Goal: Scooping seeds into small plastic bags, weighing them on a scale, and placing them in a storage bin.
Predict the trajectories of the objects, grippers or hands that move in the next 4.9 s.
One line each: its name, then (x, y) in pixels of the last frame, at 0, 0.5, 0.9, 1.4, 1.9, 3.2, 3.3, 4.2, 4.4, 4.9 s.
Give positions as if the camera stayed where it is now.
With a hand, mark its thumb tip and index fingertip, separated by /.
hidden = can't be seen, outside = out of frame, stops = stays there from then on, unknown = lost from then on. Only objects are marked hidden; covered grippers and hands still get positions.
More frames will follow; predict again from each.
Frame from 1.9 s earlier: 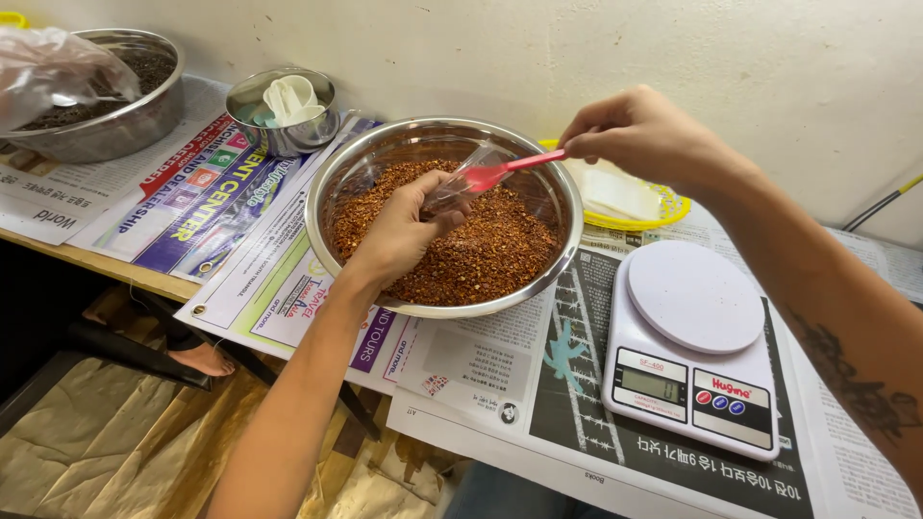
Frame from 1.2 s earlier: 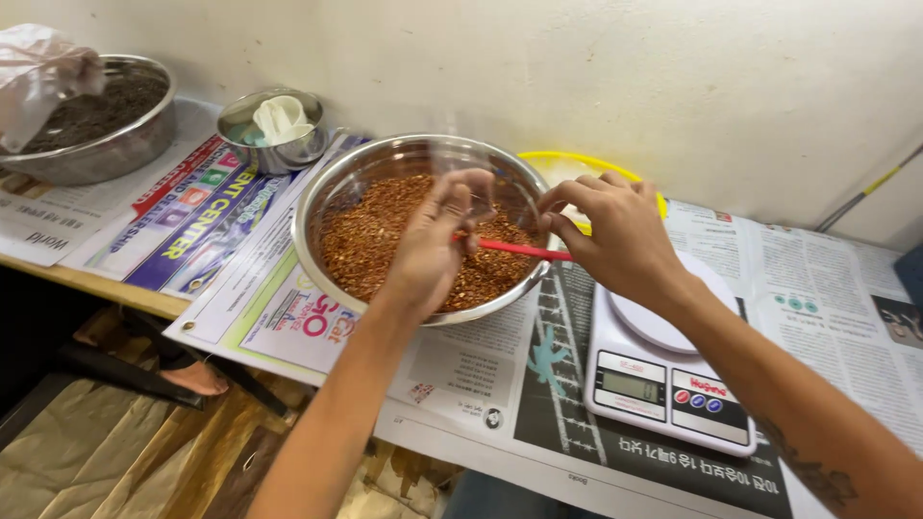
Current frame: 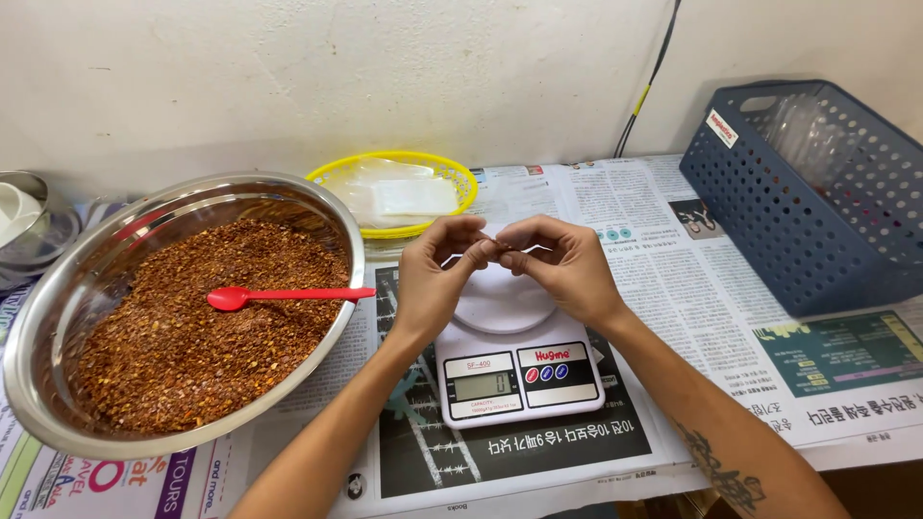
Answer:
small clear plastic bag: (495, 247) (480, 245) (489, 250) (494, 255) (495, 261) (496, 269) (493, 273) (490, 268) (490, 268) (499, 274)
left hand: (490, 241)/(482, 221) (473, 238)/(473, 231) (488, 252)/(484, 237) (492, 252)/(488, 248) (494, 251)/(493, 252) (475, 268)/(471, 253) (472, 261)/(457, 231) (423, 232)/(432, 229) (452, 248)/(446, 240) (487, 273)/(464, 260)
right hand: (495, 259)/(496, 236) (482, 261)/(485, 232) (492, 257)/(494, 239) (495, 257)/(494, 246) (496, 256)/(496, 254) (507, 268)/(515, 259) (510, 261)/(515, 252) (611, 200)/(586, 225) (558, 222)/(564, 223) (516, 254)/(525, 238)

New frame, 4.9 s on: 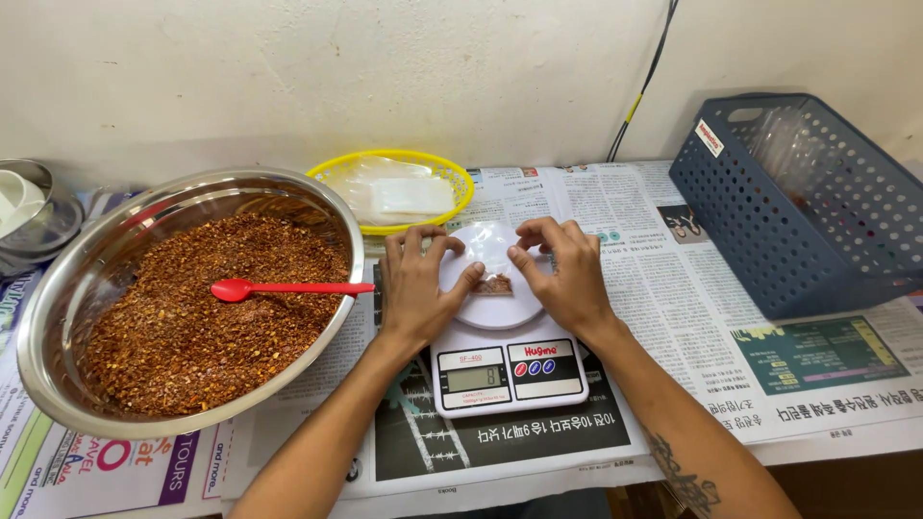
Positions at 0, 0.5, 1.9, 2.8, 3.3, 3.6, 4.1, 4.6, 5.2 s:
small clear plastic bag: (492, 268) (505, 265) (785, 194) (790, 190) (801, 186) (801, 196) hidden hidden hidden
left hand: (480, 267)/(459, 254) (515, 279)/(498, 249) (786, 174)/(796, 179) (794, 170)/(797, 135) (790, 221)/(727, 211) (784, 231)/(738, 212) (754, 135)/(783, 123) (479, 210)/(493, 202) (418, 192)/(410, 172)
right hand: (508, 249)/(518, 235) (508, 259)/(513, 250) (864, 186)/(885, 162) (868, 189)/(891, 162) (863, 189)/(889, 163) (860, 185)/(888, 162) (857, 191)/(884, 165) (861, 123)/(833, 77) (492, 206)/(470, 169)

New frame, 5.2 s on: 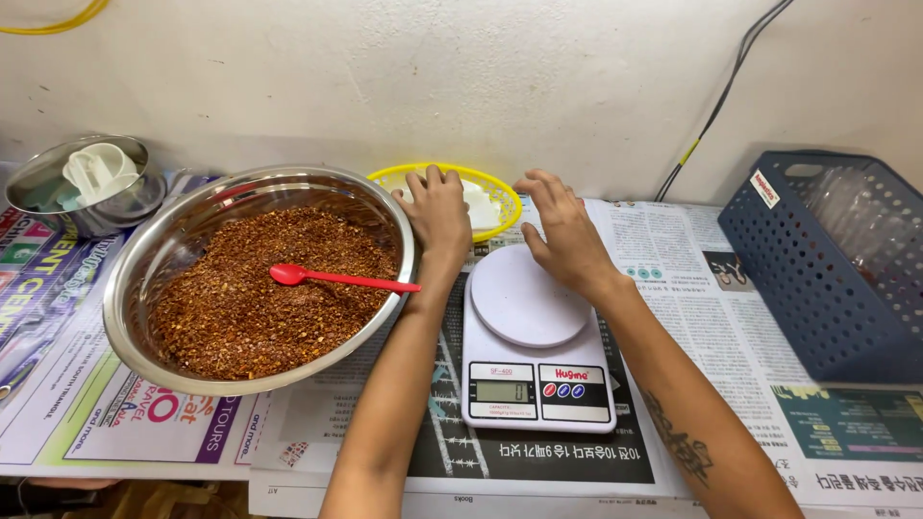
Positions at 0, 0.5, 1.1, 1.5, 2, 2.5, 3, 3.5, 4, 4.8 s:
small clear plastic bag: hidden (509, 217) (517, 241) (514, 247) (524, 253) (523, 258) (517, 256) (522, 254) (520, 253) (508, 246)
left hand: (459, 206)/(454, 186) (514, 191)/(511, 196) (514, 235)/(512, 238) (511, 243)/(506, 242) (525, 249)/(518, 248) (524, 249)/(526, 244) (519, 252)/(514, 247) (526, 251)/(519, 231) (522, 246)/(520, 243) (510, 239)/(493, 236)
right hand: (530, 226)/(513, 188) (538, 225)/(559, 193) (524, 236)/(522, 239) (522, 239)/(523, 242) (532, 235)/(527, 242) (523, 246)/(529, 243) (521, 242)/(528, 230) (528, 235)/(526, 238) (526, 236)/(528, 231) (514, 244)/(513, 228)

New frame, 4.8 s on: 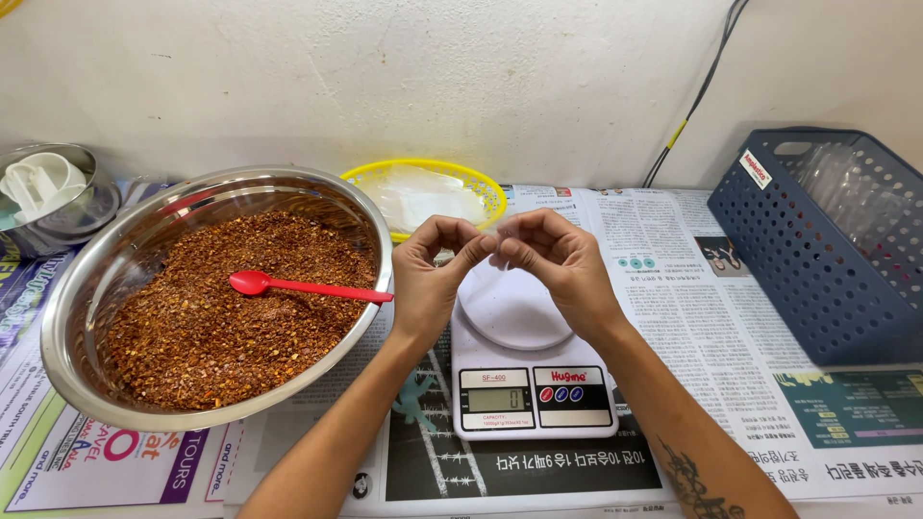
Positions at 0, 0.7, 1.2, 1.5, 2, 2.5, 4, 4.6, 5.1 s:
red plastic spoon: (304, 287) (304, 287) (304, 287) (313, 284) (344, 233) (290, 263) (383, 202) (356, 220) (296, 216)
small clear plastic bag: (493, 245) (491, 242) (392, 238) (247, 289) (215, 264) (209, 282) (203, 270) (203, 272) (211, 272)
left hand: (495, 237)/(476, 235) (496, 234)/(487, 234) (425, 243)/(392, 243) (245, 309)/(224, 265) (236, 284)/(213, 254) (246, 302)/(228, 277) (205, 287)/(177, 265) (221, 298)/(187, 270) (214, 290)/(194, 278)
right hand: (499, 243)/(497, 225) (485, 268)/(499, 228) (461, 251)/(468, 241) (332, 290)/(332, 283) (364, 236)/(358, 231) (302, 267)/(305, 279) (378, 193)/(380, 190) (330, 219)/(353, 215) (272, 209)/(288, 209)

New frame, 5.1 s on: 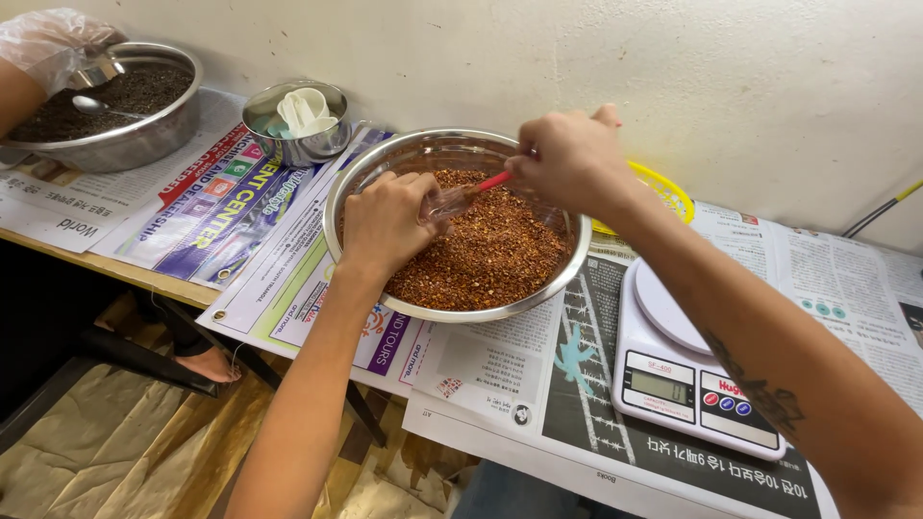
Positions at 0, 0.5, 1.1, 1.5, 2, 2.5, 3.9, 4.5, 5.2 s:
red plastic spoon: (500, 179) (540, 151) (495, 214) (543, 183) (468, 178) (552, 199) (520, 133) (537, 221) (555, 212)
small clear plastic bag: (446, 205) (438, 201) (433, 198) (438, 202) (428, 207) (430, 201) (418, 188) (451, 187) (683, 242)
left hand: (443, 219)/(432, 206) (434, 221)/(420, 197) (415, 208)/(419, 196) (418, 215)/(427, 201) (448, 222)/(424, 206) (430, 217)/(426, 204) (454, 214)/(430, 194) (489, 172)/(461, 163) (559, 209)/(553, 213)
right hand: (514, 164)/(523, 168) (558, 144)/(558, 151) (475, 229)/(483, 227) (559, 176)/(570, 171) (472, 168)/(475, 176) (560, 189)/(569, 189) (536, 123)/(536, 123) (483, 233)/(482, 198) (679, 254)/(693, 237)

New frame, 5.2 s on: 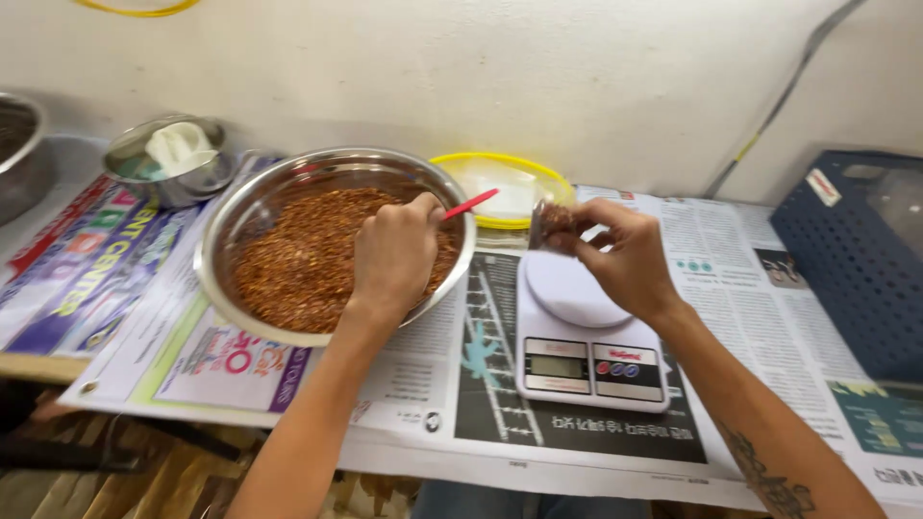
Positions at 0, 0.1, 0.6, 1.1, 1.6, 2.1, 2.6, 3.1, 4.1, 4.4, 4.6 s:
red plastic spoon: (444, 215) (454, 212) (428, 225) stops
small clear plastic bag: (552, 226) (566, 236) (589, 226) (592, 246) (591, 251) (578, 246) (581, 250) (580, 248) (587, 238) (573, 246) (573, 244)
left hand: (440, 213)/(437, 217) (434, 226)/(464, 169) (594, 252)/(580, 198) (589, 272)/(583, 253) (589, 274)/(578, 254) (579, 267)/(567, 250) (581, 266)/(570, 250) (579, 267)/(568, 249) (590, 218)/(591, 213) (581, 217)/(582, 213) (581, 206)/(575, 203)
right hand: (551, 238)/(560, 220) (567, 247)/(572, 228) (590, 240)/(592, 230) (633, 220)/(633, 221) (604, 230)/(610, 226) (588, 215)/(592, 199) (606, 210)/(611, 193) (612, 215)/(617, 190) (584, 258)/(591, 232) (574, 267)/(578, 242) (576, 263)/(580, 238)

